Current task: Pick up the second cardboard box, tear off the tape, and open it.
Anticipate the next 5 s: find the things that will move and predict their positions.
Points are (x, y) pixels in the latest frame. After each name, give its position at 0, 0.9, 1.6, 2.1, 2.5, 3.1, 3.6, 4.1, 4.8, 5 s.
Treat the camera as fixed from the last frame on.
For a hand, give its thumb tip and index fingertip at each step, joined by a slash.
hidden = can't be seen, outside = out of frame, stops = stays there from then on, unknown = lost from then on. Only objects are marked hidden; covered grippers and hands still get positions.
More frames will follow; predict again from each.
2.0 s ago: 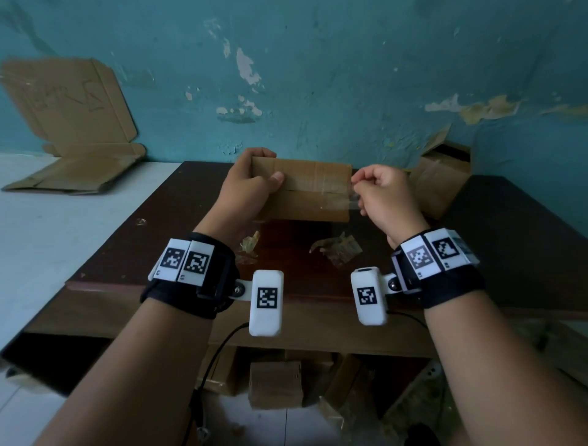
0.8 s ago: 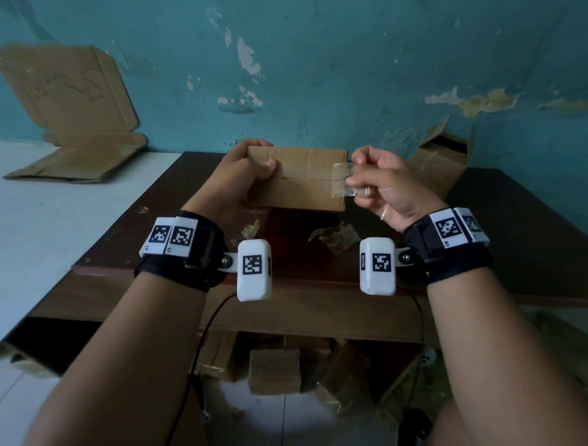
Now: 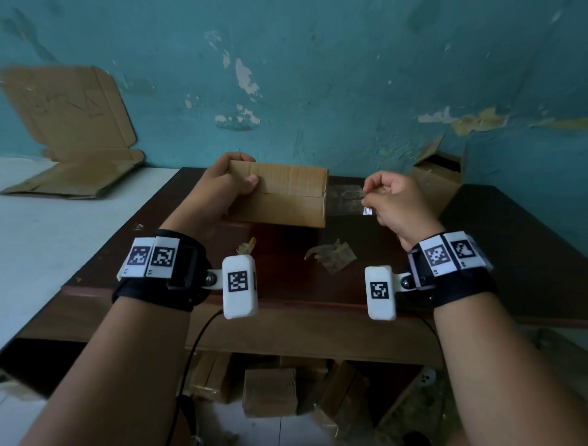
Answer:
small brown cardboard box: (277, 194) (277, 186) (273, 175) (281, 179) (314, 180) (317, 166) (317, 169) (308, 169) (315, 172) (315, 174)
strip of clear tape: (349, 200) (336, 228) (315, 258) (322, 239) stops
left hand: (257, 179)/(255, 164) (255, 170)/(251, 156) (247, 158)/(243, 144) (253, 162)/(250, 145) (297, 178)/(288, 157) (248, 142)/(268, 158) (268, 149)/(263, 176) (293, 178)/(275, 164) (293, 179)/(278, 175) (291, 181)/(280, 186)
right hand: (366, 202)/(366, 195) (335, 231)/(327, 217) (322, 263)/(312, 251) (322, 212)/(344, 181) (351, 151)/(357, 160) (351, 159)/(364, 124) (359, 144)/(369, 156) (319, 177)/(343, 150) (330, 178)/(355, 151) (329, 179)/(348, 158)

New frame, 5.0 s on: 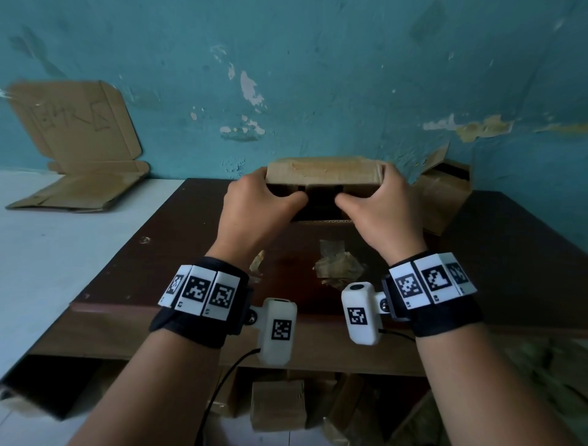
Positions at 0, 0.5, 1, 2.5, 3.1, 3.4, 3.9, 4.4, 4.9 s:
small brown cardboard box: (324, 186) (336, 187) (324, 195) (314, 170) (323, 175) (312, 184) (314, 178) (321, 184) (328, 197)
left hand: (301, 193)/(290, 198) (282, 187)/(275, 202) (285, 169)/(279, 159) (251, 162)/(253, 135) (266, 169)/(268, 154) (285, 179)/(283, 168) (300, 183)/(275, 156) (298, 189)/(287, 185) (284, 186)/(275, 197)
right hand: (339, 191)/(357, 169) (349, 191)/(359, 194) (370, 183)/(368, 195) (370, 155)/(360, 151) (373, 162)/(367, 152) (353, 197)/(359, 153) (324, 191)/(364, 167) (336, 194)/(367, 164) (361, 185)/(371, 160)

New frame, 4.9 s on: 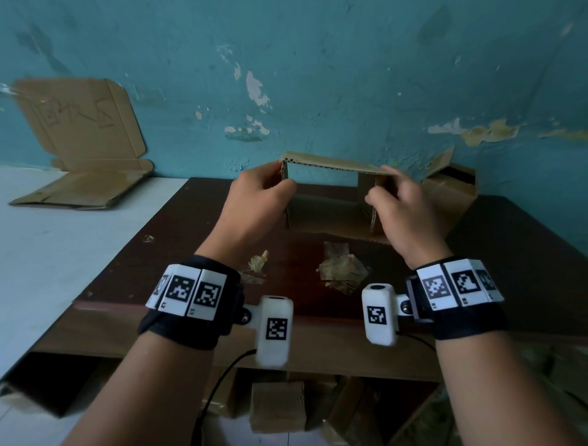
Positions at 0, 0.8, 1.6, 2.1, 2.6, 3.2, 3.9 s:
small brown cardboard box: (334, 199) (330, 192) (327, 195) (315, 202) (319, 202) (313, 208) (304, 203)
left hand: (290, 187)/(281, 199) (288, 173)/(288, 151) (300, 192)/(271, 176) (276, 192)/(286, 189) (264, 204)/(272, 200) (270, 190)/(259, 214) (267, 192)/(255, 211)
right hand: (368, 188)/(378, 163) (367, 187)/(373, 149) (385, 197)/(385, 167) (348, 201)/(348, 180) (357, 212)/(356, 206) (361, 196)/(354, 203) (352, 203)/(346, 215)

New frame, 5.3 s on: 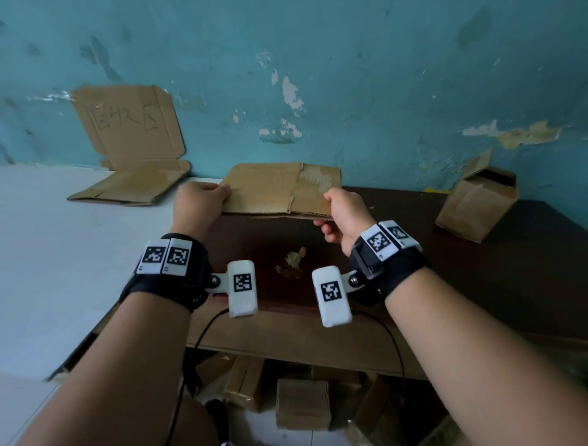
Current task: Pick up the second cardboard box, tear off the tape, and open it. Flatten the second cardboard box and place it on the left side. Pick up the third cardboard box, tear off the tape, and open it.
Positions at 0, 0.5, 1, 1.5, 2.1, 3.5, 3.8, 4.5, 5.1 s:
small brown cardboard box: (280, 189) (200, 187) (144, 183) (139, 182) (136, 184) (135, 177) stops
left hand: (229, 183)/(233, 196) (151, 187)/(144, 206) (89, 180)/(82, 196) (100, 190)/(86, 195) (113, 194)/(100, 192) (248, 168)/(248, 174) (329, 183)/(323, 194) (364, 225)/(366, 225) (381, 223)/(376, 223)
right hand: (331, 199)/(322, 203) (240, 188)/(238, 192) (177, 186)/(176, 190) (168, 191)/(174, 190) (145, 185)/(162, 189) (276, 172)/(284, 176) (345, 182)/(344, 188) (477, 162)/(478, 171) (486, 181)/(489, 198)

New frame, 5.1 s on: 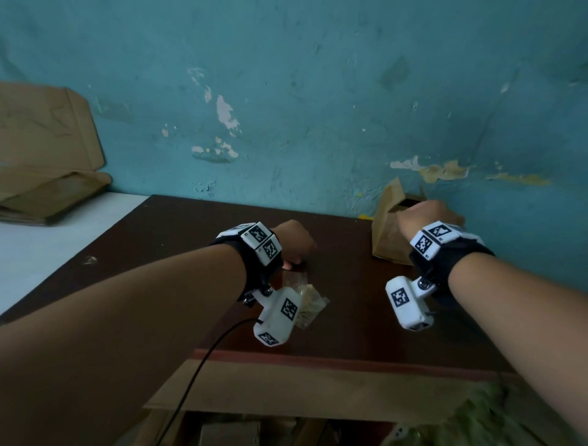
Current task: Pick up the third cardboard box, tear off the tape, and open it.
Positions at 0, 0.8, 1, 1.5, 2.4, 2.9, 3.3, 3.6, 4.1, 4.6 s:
small brown cardboard box: (399, 223) (368, 204) (339, 196) (306, 209) (295, 197) (297, 191) (305, 194) (307, 185) (298, 193) (272, 186)
strip of clear tape: hidden hidden hidden (295, 227) (299, 200) (302, 197) (307, 200) (310, 192) (302, 199) (280, 199)
left hand: (310, 251)/(307, 250) (290, 237)/(297, 236) (293, 240)/(276, 218) (270, 228)/(267, 218) (250, 182)/(250, 202) (242, 181)/(247, 200) (245, 185)/(255, 196) (243, 174)/(260, 194) (252, 188)/(252, 178) (284, 204)/(226, 152)
right hand: (404, 212)/(407, 229) (391, 188)/(393, 209) (371, 177)/(369, 197) (346, 184)/(342, 193) (331, 201)/(331, 188) (363, 182)/(346, 178) (368, 185)/(349, 180) (369, 183)/(356, 175) (341, 192)/(344, 183) (325, 206)/(325, 207)

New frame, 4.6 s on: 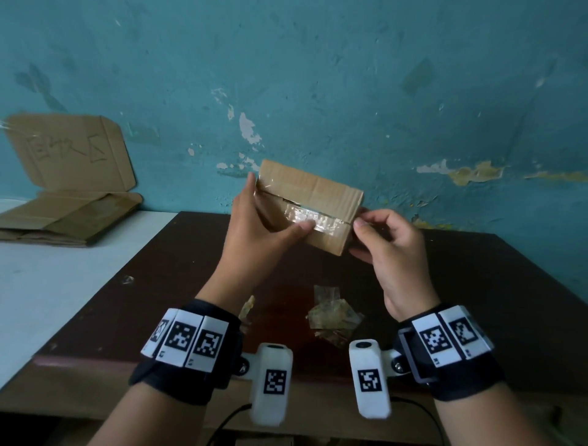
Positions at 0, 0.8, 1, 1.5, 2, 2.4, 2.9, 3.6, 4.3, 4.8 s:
strip of clear tape: (311, 215) (307, 214) (306, 212) (309, 209) (315, 210) (314, 202) (302, 204) (296, 212) (315, 217) (312, 212)
left hand: (316, 221)/(254, 171) (311, 250)/(292, 177) (312, 249)/(292, 177) (320, 247)/(292, 176) (328, 247)/(299, 182) (334, 222)/(302, 177) (294, 210)/(279, 190) (301, 211)/(295, 200) (315, 229)/(314, 236) (304, 214)/(304, 220)
right hand: (357, 221)/(357, 222) (342, 222)/(348, 227) (343, 219)/(340, 223) (355, 222)/(353, 215) (353, 224)/(346, 216) (340, 228)/(330, 212) (330, 239)/(354, 191) (325, 257)/(365, 190) (322, 263)/(354, 192) (324, 259)/(360, 191)

